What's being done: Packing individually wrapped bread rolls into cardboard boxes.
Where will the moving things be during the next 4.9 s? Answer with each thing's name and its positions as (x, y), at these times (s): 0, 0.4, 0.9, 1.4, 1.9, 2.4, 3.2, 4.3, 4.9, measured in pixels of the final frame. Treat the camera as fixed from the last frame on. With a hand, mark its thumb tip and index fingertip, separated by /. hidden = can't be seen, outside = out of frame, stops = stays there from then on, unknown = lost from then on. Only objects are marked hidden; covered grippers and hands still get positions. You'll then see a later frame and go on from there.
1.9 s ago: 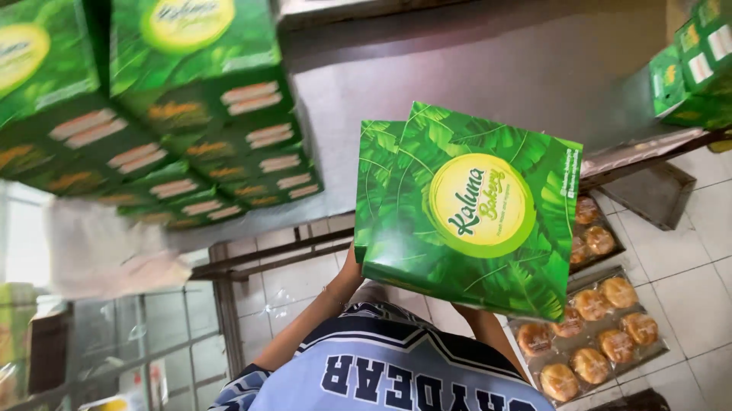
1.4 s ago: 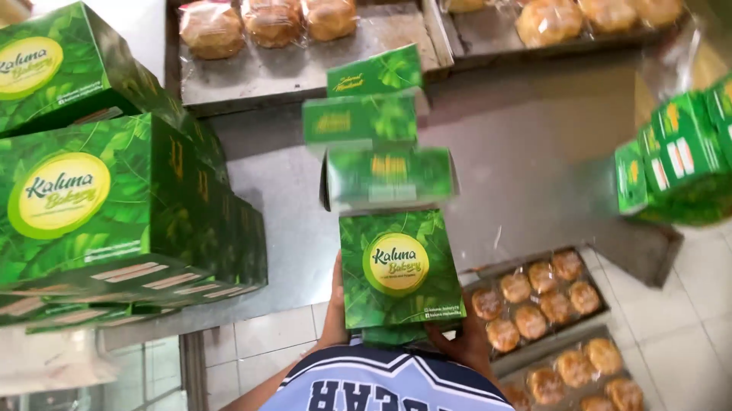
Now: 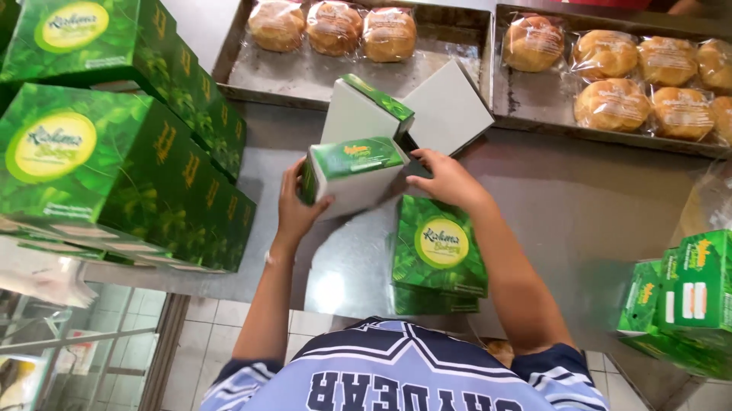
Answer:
green Kaluna Bakery box: (448, 108) (452, 105) (464, 104) (508, 170) (496, 190) (482, 204) (466, 204) (424, 201) (303, 128)
green Kaluna Bakery box: (366, 112) (366, 112) (366, 112) (350, 131) (342, 120) (325, 158) (305, 180) stops
green Kaluna Bakery box: (355, 174) (299, 199) (316, 224) stops
left hand: (335, 199)/(309, 161) (324, 246)/(312, 225) (371, 173)/(342, 136) (388, 151)/(407, 94) (364, 134)/(386, 107) (298, 212)/(294, 190) (399, 266)/(401, 224) (398, 253)/(359, 200) (231, 187)/(187, 163)
right hand: (410, 179)/(415, 154) (472, 119)/(481, 130) (495, 112)/(493, 115) (479, 230)/(510, 201) (471, 250)/(480, 220) (456, 272)/(474, 238) (449, 266)/(449, 216) (448, 238)/(454, 202) (452, 126)/(455, 123)

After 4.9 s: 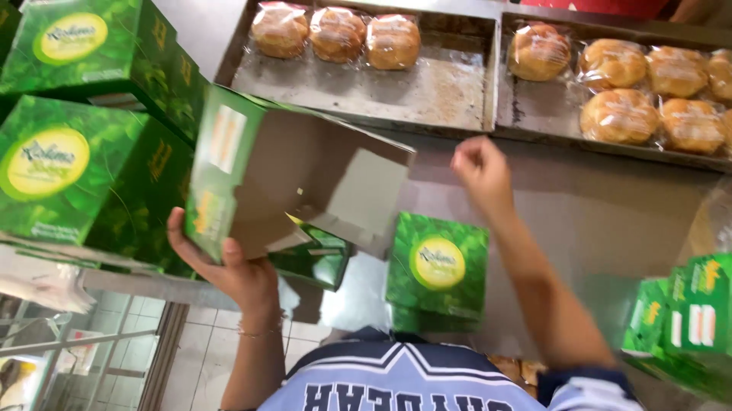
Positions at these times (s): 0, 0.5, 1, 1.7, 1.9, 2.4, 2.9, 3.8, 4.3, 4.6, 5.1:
green Kaluna Bakery box: (300, 183) (311, 127) (314, 119) (407, 220) (442, 293) (457, 339) (491, 351) (508, 382) (472, 326) (468, 320) (455, 341)
wrapped bread roll: (392, 41) (392, 41) (404, 33) (495, 239) (554, 374) (473, 329) (467, 341) (465, 288) hidden hidden hidden
left hand: (224, 243)/(180, 213) (260, 197)/(197, 174) (246, 187)/(195, 162) (346, 164)/(312, 117) (404, 205)/(377, 145) (414, 219)/(391, 158) (432, 212)/(408, 159) (443, 268)/(400, 180) (394, 277)/(410, 255) (387, 274)/(407, 259) (446, 362)/(461, 337)
right hand: (456, 158)/(459, 154) (428, 84)/(436, 79) (444, 41)/(444, 42) unknown

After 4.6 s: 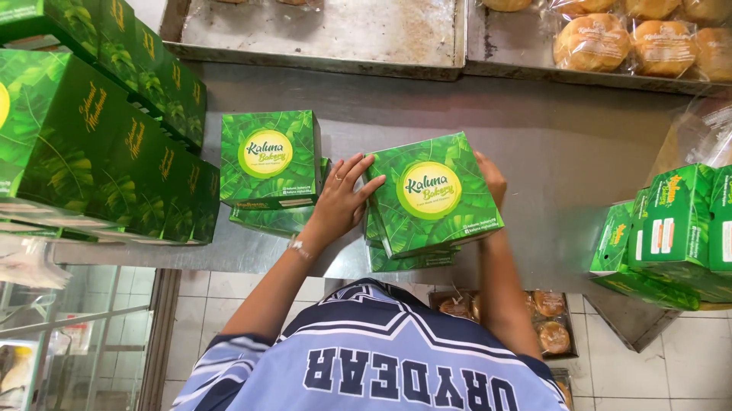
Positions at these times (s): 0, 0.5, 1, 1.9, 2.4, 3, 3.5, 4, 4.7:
green Kaluna Bakery box: (432, 195) (425, 201) (436, 113) (263, 97) stops
green Kaluna Bakery box: (270, 158) (270, 158) (278, 165) (297, 194) (304, 190) (308, 200) (310, 211) (281, 187) (349, 145)
wrapped bread roll: outside outside outside outside outside outside outside outside (536, 169)
left hand: (363, 196)/(382, 177) (416, 265)/(430, 239) (283, 161)/(236, 130) (299, 221)/(283, 168) (286, 241)/(290, 217) (286, 249)/(284, 232) (284, 257)/(285, 245) (265, 246)/(258, 217) (333, 183)/(300, 130)
right hand: (460, 167)/(472, 147) (482, 218)/(476, 196) (508, 135)/(482, 138) (308, 99)/(318, 102) (355, 28)/(356, 35) (348, 22)/(349, 27) (344, 20)/(345, 25) outside (610, 154)/(615, 156)

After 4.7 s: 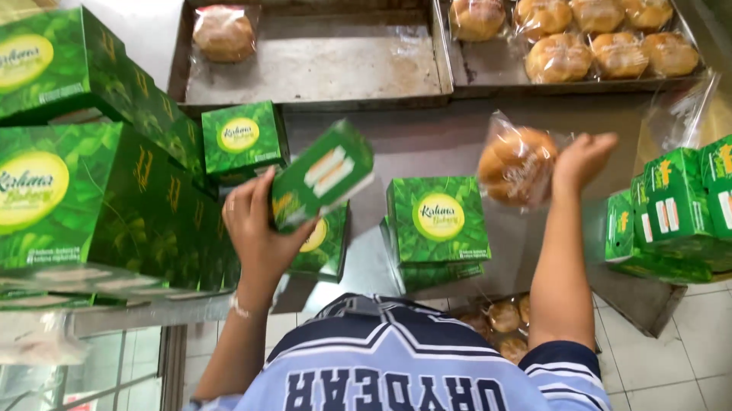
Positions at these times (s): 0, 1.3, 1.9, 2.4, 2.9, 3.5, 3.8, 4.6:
green Kaluna Bakery box: (323, 177) (444, 169) (467, 153) (476, 159) (478, 175) (455, 190) (458, 191) (450, 208)
wrapped bread roll: (517, 164) (535, 191) (484, 219) (453, 207) (454, 211) hidden hidden hidden
left hand: (316, 217)/(272, 171) (430, 149)/(406, 100) (466, 126)/(430, 90) (478, 141)/(444, 97) (487, 173)/(461, 111) (456, 244)/(472, 219) (473, 248)/(476, 199) (443, 277)/(466, 220)
right hand: (585, 136)/(590, 138) (590, 182)/(582, 187) (554, 233)/(538, 220) (491, 207)/(520, 183) (494, 210)/(503, 201) (541, 177)/(517, 169) (564, 180)/(535, 156) (530, 204)/(503, 174)

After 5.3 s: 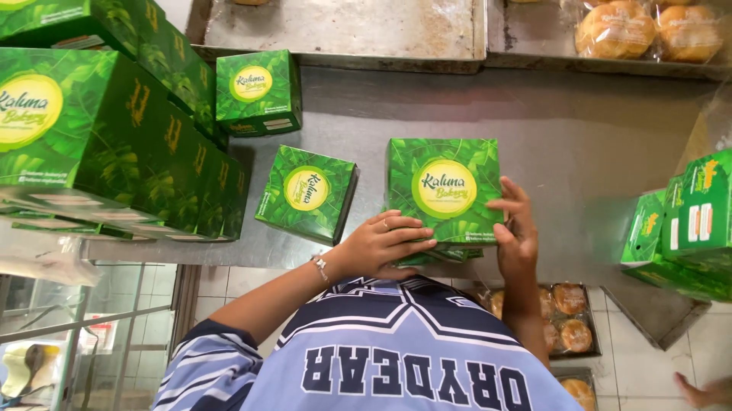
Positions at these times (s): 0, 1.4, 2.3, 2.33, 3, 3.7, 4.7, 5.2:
green Kaluna Bakery box: (444, 192) (257, 94) stops
green Kaluna Bakery box: (307, 193) (315, 182) (333, 199) (332, 193) (361, 128) (496, 95) (666, 131) (621, 101)
wrapped bread roll: outside outside outside outside (499, 55) (492, 223) (515, 229) (515, 229)
left hand: (414, 268)/(432, 245) (306, 206)/(290, 195) (309, 256)/(311, 236) (310, 254)/(311, 231) (361, 182)/(369, 159) (441, 115)/(436, 68) (509, 186)/(503, 95) (480, 144)/(465, 68)
right hand: (499, 227)/(494, 203) (312, 36)/(321, 61) outside outside (593, 31)/(591, 53) (529, 182)/(525, 191) (552, 150)/(557, 132) (558, 152)/(558, 120)

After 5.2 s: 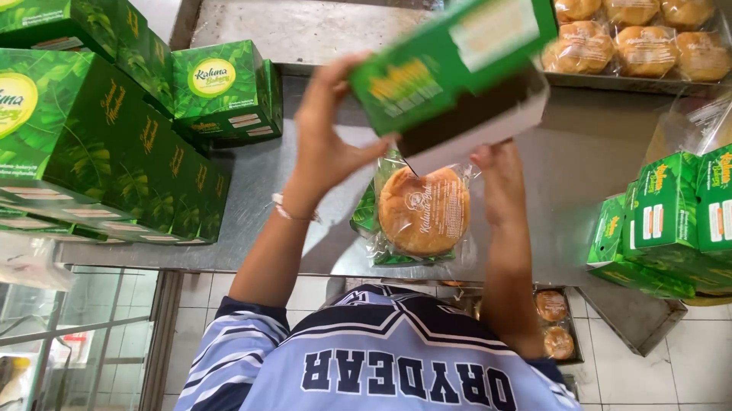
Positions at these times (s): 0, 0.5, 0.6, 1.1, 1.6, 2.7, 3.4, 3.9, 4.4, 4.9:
green Kaluna Bakery box: (457, 78) (360, 41) (364, 54) (376, 104) (360, 95) (380, 97) (386, 107) (380, 127) (379, 129) (388, 128)
wrapped bread roll: (423, 210) (433, 208) (436, 206) (393, 87) (377, 94) (368, 124) (376, 121) hidden hidden hidden
left hand: (395, 135)/(363, 60) (311, 37)/outside (320, 40)/outside (344, 69)/(342, 40) (334, 63)/(323, 42) (364, 103)/(348, 62) (355, 100)/(339, 48) (360, 173)/(360, 134) (367, 175)/(366, 157) (369, 118)/(343, 106)
right hand: (486, 147)/(493, 120) (471, 163)/(455, 167) (477, 158)/(460, 165) (470, 82)/(452, 81) (434, 76)/(423, 83) (365, 144)/(372, 129) (415, 101)/(425, 93) (430, 118)/(427, 112) (415, 133)/(415, 125) (407, 122)/(421, 101)

